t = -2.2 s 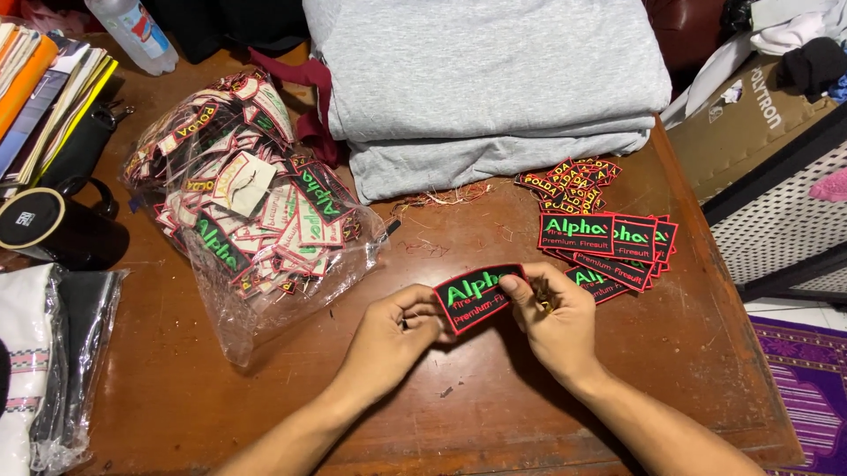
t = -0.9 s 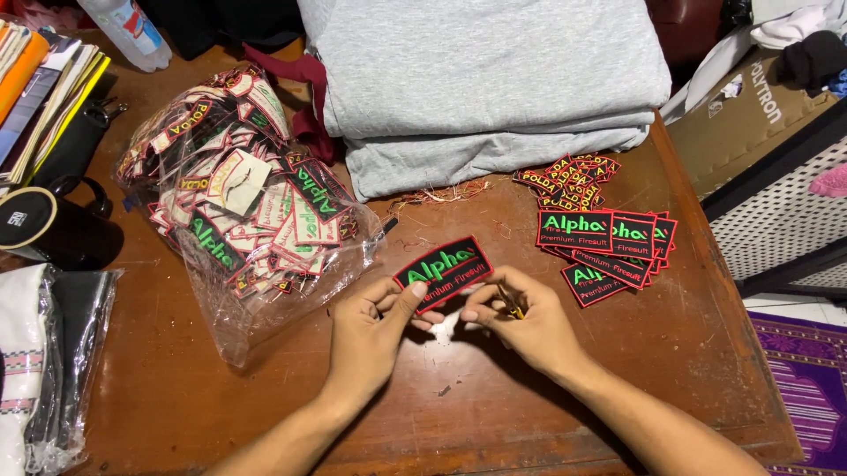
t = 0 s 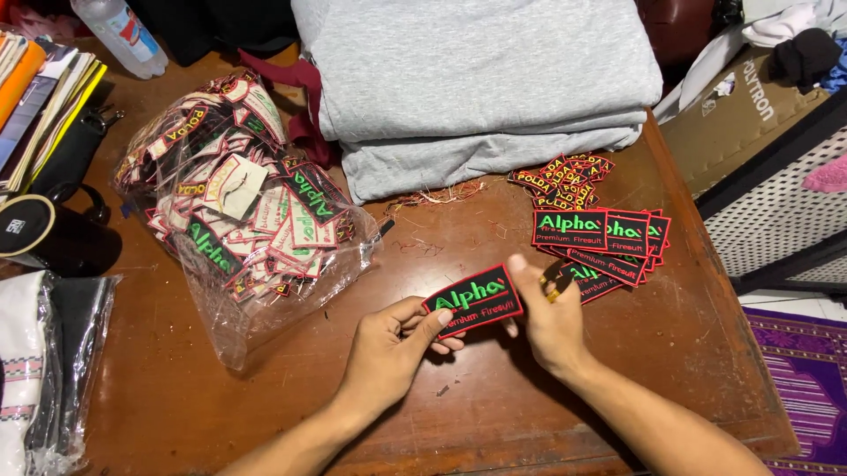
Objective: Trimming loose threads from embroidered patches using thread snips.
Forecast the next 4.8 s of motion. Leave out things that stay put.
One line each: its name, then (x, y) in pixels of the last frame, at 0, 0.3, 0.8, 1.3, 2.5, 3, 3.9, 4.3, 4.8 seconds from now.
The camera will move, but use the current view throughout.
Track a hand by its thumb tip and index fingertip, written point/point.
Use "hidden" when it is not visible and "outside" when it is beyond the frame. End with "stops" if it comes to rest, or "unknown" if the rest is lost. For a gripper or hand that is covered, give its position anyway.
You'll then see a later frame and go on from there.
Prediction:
black Alpha patch with red border: (474, 301) (471, 306) (482, 309) (459, 352) (449, 284) (453, 287) (481, 278) (465, 293) (464, 303)
yellow thread snips: (555, 282) (533, 284) (547, 285) (508, 321) (532, 275) (524, 281) (552, 285) (534, 287) (535, 296)
left hand: (447, 314)/(454, 317) (449, 317)/(454, 322) (420, 294)/(439, 325) (459, 322)/(466, 338) (425, 296)/(434, 295) (428, 298)/(437, 297) (410, 289)/(435, 315) (430, 301)/(427, 295) (396, 289)/(420, 273)
right hand: (514, 259)/(510, 311) (478, 286)/(490, 297) (509, 267)/(521, 305) (473, 308)/(501, 335) (484, 281)/(489, 289) (470, 301)/(487, 286) (508, 271)/(522, 287) (490, 285)/(496, 289) (486, 286)/(488, 288)

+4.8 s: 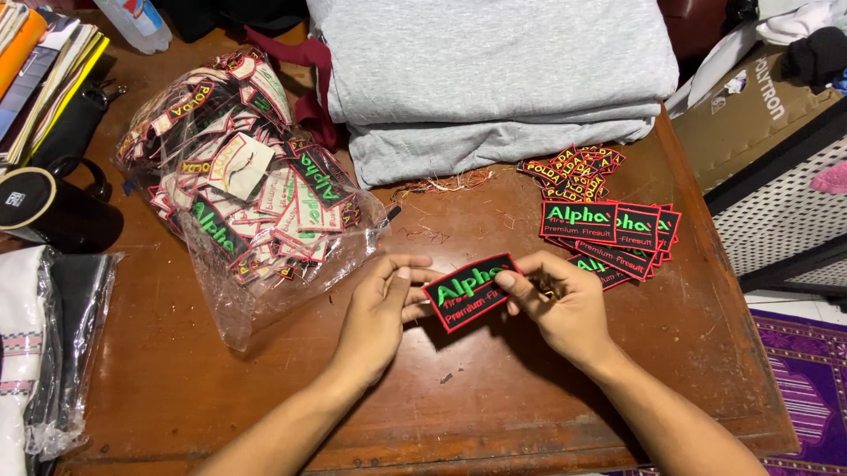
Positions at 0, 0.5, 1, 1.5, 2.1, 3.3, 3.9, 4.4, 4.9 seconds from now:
black Alpha patch with red border: (472, 292) (473, 295) (450, 289) (438, 309) (437, 330) stops
yellow thread snips: (545, 287) (544, 284) (541, 256) (495, 278) (502, 284) (503, 289) (507, 292) (501, 296) (500, 299)
left hand: (403, 276)/(428, 260) (422, 279)/(448, 263) (441, 294)/(455, 277) (436, 287)/(445, 285) (445, 301)/(457, 304) (451, 308)/(461, 314) (443, 296)/(456, 307) (445, 301)/(461, 308) (445, 302)/(462, 311)
right hand: (496, 275)/(497, 278) (496, 275)/(496, 281) (532, 267)/(523, 230) (495, 291)/(481, 261) (490, 311)/(482, 280) (487, 318)/(480, 285) (503, 314)/(489, 285) (499, 316)/(482, 294) (498, 316)/(479, 299)

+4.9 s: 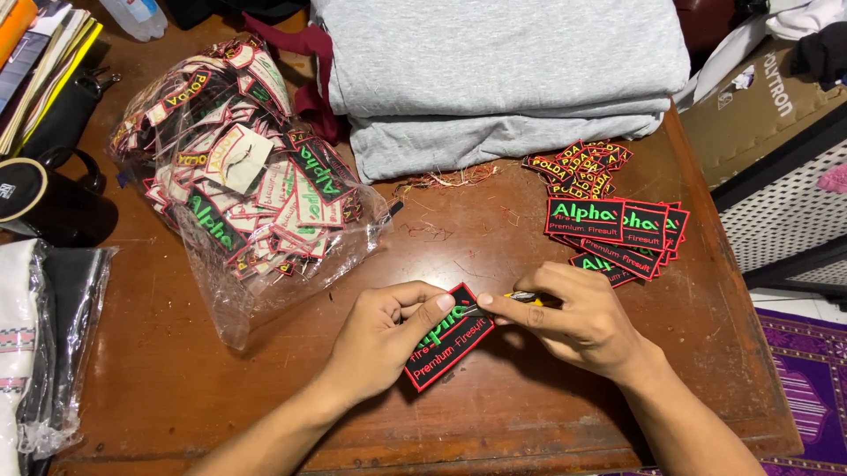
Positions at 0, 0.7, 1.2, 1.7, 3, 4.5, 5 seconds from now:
black Alpha patch with red border: (443, 337) (444, 337) (441, 335) (440, 337) (442, 316) stops
left hand: (450, 302)/(467, 311) (450, 303)/(469, 310) (446, 299)/(466, 307) (448, 300)/(465, 311) (436, 290)/(456, 288) stops
right hand: (504, 318)/(485, 300) (502, 314)/(485, 297) (501, 321)/(480, 301) (500, 323)/(480, 305) (494, 320)/(478, 285) (494, 321)/(478, 284) (494, 303)/(474, 286)

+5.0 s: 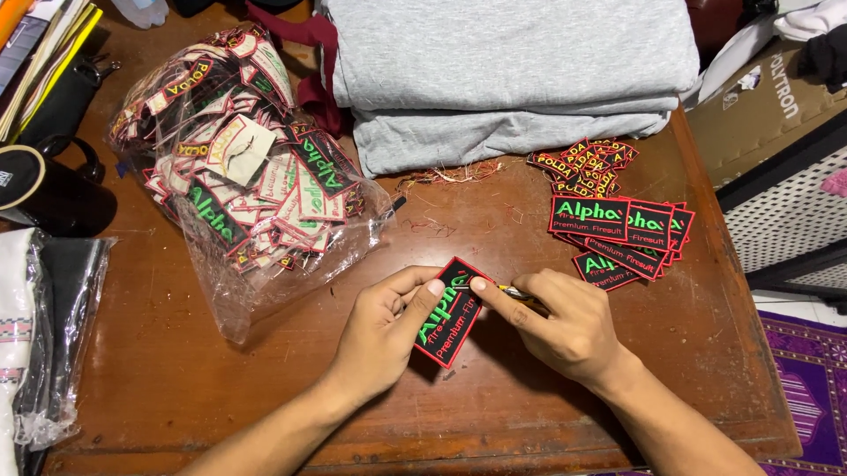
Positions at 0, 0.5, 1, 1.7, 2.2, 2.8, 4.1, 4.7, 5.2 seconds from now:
black Alpha patch with red border: (450, 313) (450, 315) (452, 316) (453, 318) (455, 319) (447, 310) (464, 285) (469, 284) (464, 275)
yellow thread snips: (500, 290) (501, 290) (501, 292) (501, 293) (502, 292) (498, 292) (512, 276) (504, 285) (504, 283)
left hand: (441, 288)/(463, 283) (443, 289)/(465, 284) (444, 291)/(466, 284) (447, 293)/(468, 288) (448, 294)/(469, 289) (438, 285)/(453, 272) (442, 286)/(452, 256) (444, 285)/(453, 260) (443, 286)/(451, 266)
right hand: (499, 301)/(479, 284) (498, 316)/(481, 284) (499, 319)/(483, 286) (498, 319)/(481, 289) (501, 321)/(484, 288) (495, 310)/(481, 283) (510, 289)/(490, 267) (497, 301)/(479, 276) (487, 308)/(483, 269)

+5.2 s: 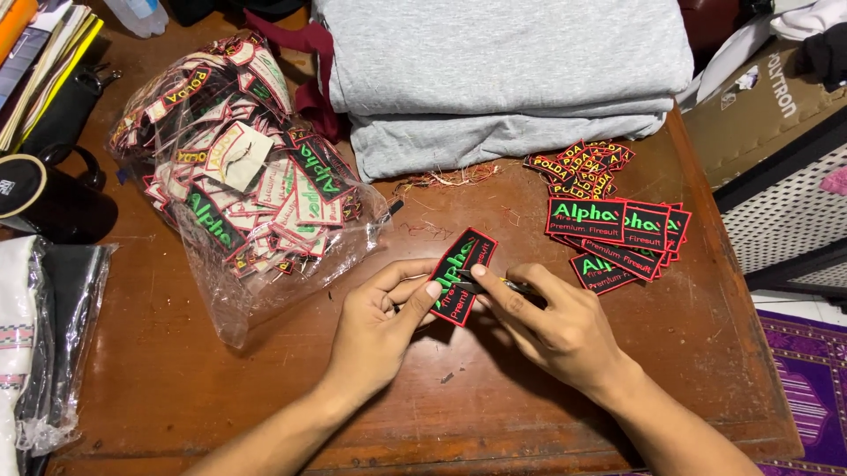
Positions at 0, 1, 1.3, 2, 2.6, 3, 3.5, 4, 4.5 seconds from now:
black Alpha patch with red border: (461, 278) (458, 275) (461, 277) (452, 269) (453, 267) (452, 266) (454, 269) (449, 263) (448, 262)
yellow thread snips: (500, 286) (497, 284) (491, 284) (510, 268) (494, 285) stops
left hand: (439, 289)/(447, 269) (433, 285)/(439, 268) (436, 288)/(442, 269) (428, 281)/(431, 260) (428, 282)/(437, 260) (428, 281)/(436, 260) (428, 285)/(437, 262) (425, 281)/(431, 261) (425, 286)/(429, 259)
right hand: (483, 310)/(479, 272) (486, 301)/(475, 270) (486, 304)/(474, 274) (503, 288)/(497, 258) (483, 310)/(479, 272) (476, 307)/(475, 271) (488, 302)/(470, 279) (491, 311)/(476, 283) (485, 314)/(477, 281)

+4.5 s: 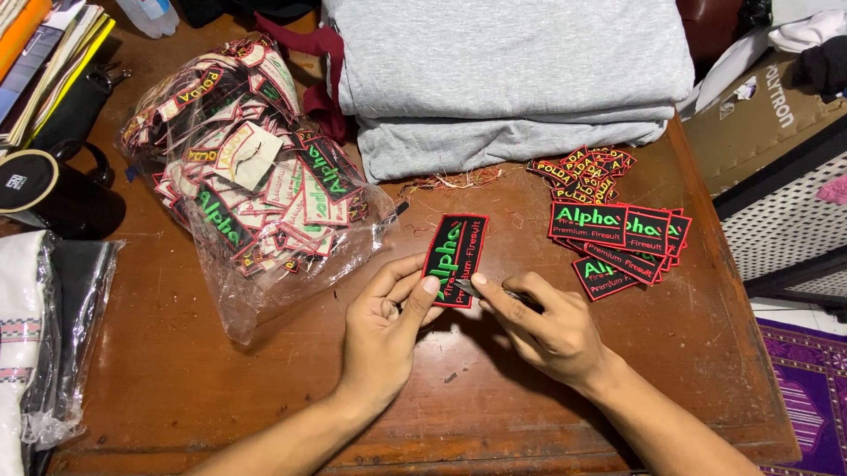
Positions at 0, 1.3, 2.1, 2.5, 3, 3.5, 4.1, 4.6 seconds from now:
black Alpha patch with red border: (454, 262) (456, 265) (473, 312) (471, 298) (467, 290) (488, 269) (469, 270) (468, 270)
yellow thread snips: (496, 291) (493, 292) (520, 281) (521, 277) (523, 275) (543, 257) (546, 257) (552, 262)
left hand: (432, 285)/(435, 259) (430, 285)/(437, 271) (460, 303)/(465, 282) (448, 313)/(459, 269) (448, 287)/(444, 258) (418, 264)/(428, 250) (430, 269)/(440, 258) (427, 268)/(440, 258)
right hand: (490, 315)/(483, 281) (495, 308)/(480, 283) (490, 289)/(496, 292) (495, 277)/(496, 286) (495, 274)/(500, 295) (521, 253)/(520, 271) (520, 246)/(512, 261) (509, 257)/(503, 250)

